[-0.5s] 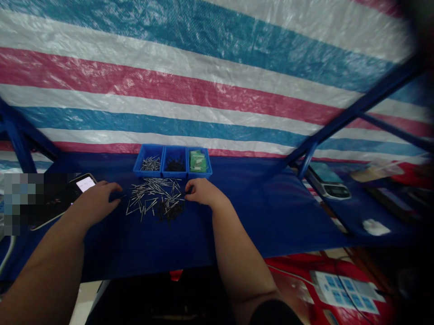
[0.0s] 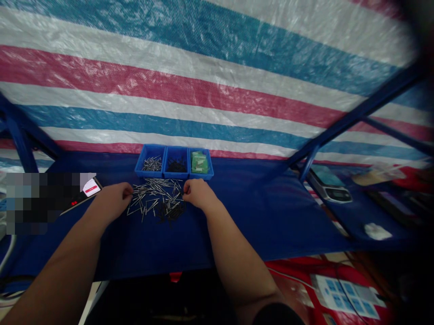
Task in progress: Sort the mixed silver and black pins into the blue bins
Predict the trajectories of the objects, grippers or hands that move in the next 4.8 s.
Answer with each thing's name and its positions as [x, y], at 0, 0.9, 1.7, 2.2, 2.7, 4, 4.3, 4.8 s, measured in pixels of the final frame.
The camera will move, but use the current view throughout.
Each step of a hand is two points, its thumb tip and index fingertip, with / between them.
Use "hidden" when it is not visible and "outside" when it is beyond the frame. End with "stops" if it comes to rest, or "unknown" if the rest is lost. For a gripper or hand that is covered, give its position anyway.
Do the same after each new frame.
silver pin: [131, 192] [146, 166] hidden hidden hidden hidden hidden hidden
black pin: [184, 194] [183, 170] hidden hidden hidden hidden hidden hidden
black pin: hidden hidden hidden [184, 191] [184, 175] hidden hidden hidden
left hand: [131, 195]/[132, 193] [144, 170]/[144, 168] [154, 176]/[154, 174] stops
right hand: [187, 196]/[185, 194] [182, 172]/[185, 169] [186, 196]/[183, 193] [188, 194]/[184, 190] [183, 172]/[184, 173] [184, 189]/[185, 189] [184, 182]/[185, 178] [190, 197]/[186, 193]

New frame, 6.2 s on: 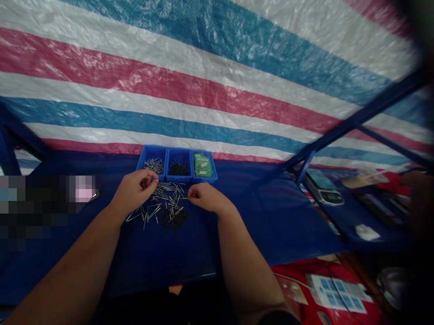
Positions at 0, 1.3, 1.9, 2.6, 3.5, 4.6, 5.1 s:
black pin: hidden [180, 197] [183, 175] hidden hidden hidden hidden
black pin: hidden hidden hidden [182, 206] [186, 167] hidden hidden
right hand: [192, 199]/[189, 200] [184, 195]/[183, 196] [182, 180]/[184, 174] [186, 212]/[182, 207] [187, 166]/[187, 166] [185, 207]/[181, 205] [185, 208]/[181, 208]

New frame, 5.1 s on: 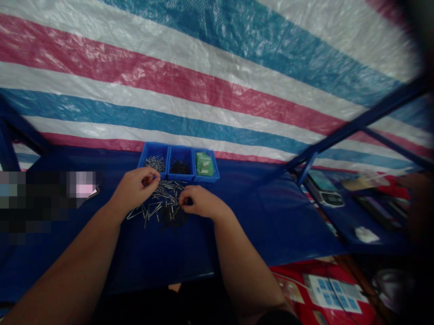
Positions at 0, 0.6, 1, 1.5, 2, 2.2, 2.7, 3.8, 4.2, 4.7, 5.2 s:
small bunch of black pins: hidden hidden hidden hidden [176, 206] [176, 205] [176, 203] [185, 166] [185, 167] hidden hidden
right hand: [186, 207]/[181, 207] [184, 176]/[184, 168] [183, 207]/[177, 205] [180, 208]/[175, 208] [179, 208]/[177, 206] [178, 206]/[177, 205] [178, 206]/[175, 205] [188, 168]/[185, 167] [189, 168]/[187, 164] [188, 214]/[181, 209] [188, 206]/[185, 206]

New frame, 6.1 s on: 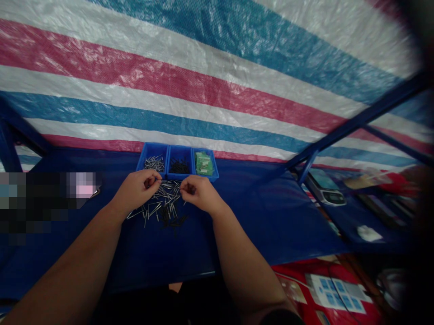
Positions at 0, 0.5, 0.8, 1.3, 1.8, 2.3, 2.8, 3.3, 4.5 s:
small bunch of black pins: [180, 190] [183, 167] hidden hidden hidden hidden hidden hidden hidden
black pin: hidden hidden hidden hidden [180, 208] [176, 195] [171, 188] stops
left hand: [160, 182]/[160, 182] [160, 182]/[160, 181] [159, 182]/[160, 181] [159, 183]/[160, 182] [159, 184]/[161, 183] [159, 183]/[161, 183] [169, 188]/[171, 187] [169, 188]/[171, 186] [165, 190]/[168, 187]
right hand: [183, 192]/[182, 192] [187, 167]/[185, 167] [191, 165]/[190, 164] [187, 226]/[182, 215] [184, 209]/[182, 209] [180, 197]/[179, 199] [173, 190]/[172, 191] [171, 189]/[172, 189] [172, 188]/[170, 187]

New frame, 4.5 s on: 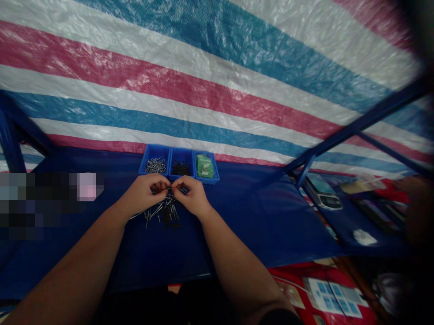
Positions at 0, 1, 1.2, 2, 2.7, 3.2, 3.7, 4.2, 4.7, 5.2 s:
black pin: hidden hidden hidden hidden hidden hidden [175, 201] [174, 197] [173, 190] [182, 186]
silver pin: hidden hidden hidden hidden hidden hidden hidden hidden [169, 187] [155, 170]
left hand: [167, 191]/[170, 188] [169, 185]/[168, 181] [166, 182]/[165, 181] [166, 184]/[165, 184] [166, 183]/[165, 184] [165, 184]/[164, 185] [166, 185]/[165, 185] [166, 185]/[165, 185] [169, 189]/[169, 188] [157, 171]/[152, 170]
right hand: [174, 189]/[172, 188] [176, 183]/[175, 182] [180, 180]/[181, 168] [184, 205]/[175, 201] [182, 189]/[181, 189] [178, 203]/[175, 199] [179, 201]/[176, 201] [178, 198]/[176, 199] [175, 193]/[175, 191] [184, 188]/[182, 186]

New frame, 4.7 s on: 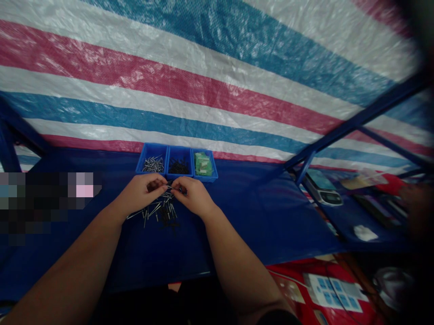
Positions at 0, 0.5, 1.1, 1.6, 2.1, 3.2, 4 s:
black pin: [171, 189] [180, 184] hidden hidden hidden hidden hidden
silver pin: [167, 186] [153, 169] hidden hidden hidden hidden hidden
black pin: hidden hidden [175, 199] [179, 176] hidden hidden hidden
left hand: [167, 187]/[167, 187] [154, 170]/[150, 169] [159, 177]/[156, 177] stops
right hand: [173, 191]/[173, 190] [182, 187]/[181, 184] [178, 201]/[176, 201] [181, 178]/[178, 177] [176, 191]/[172, 191] [174, 205]/[175, 204] [177, 202]/[172, 201]

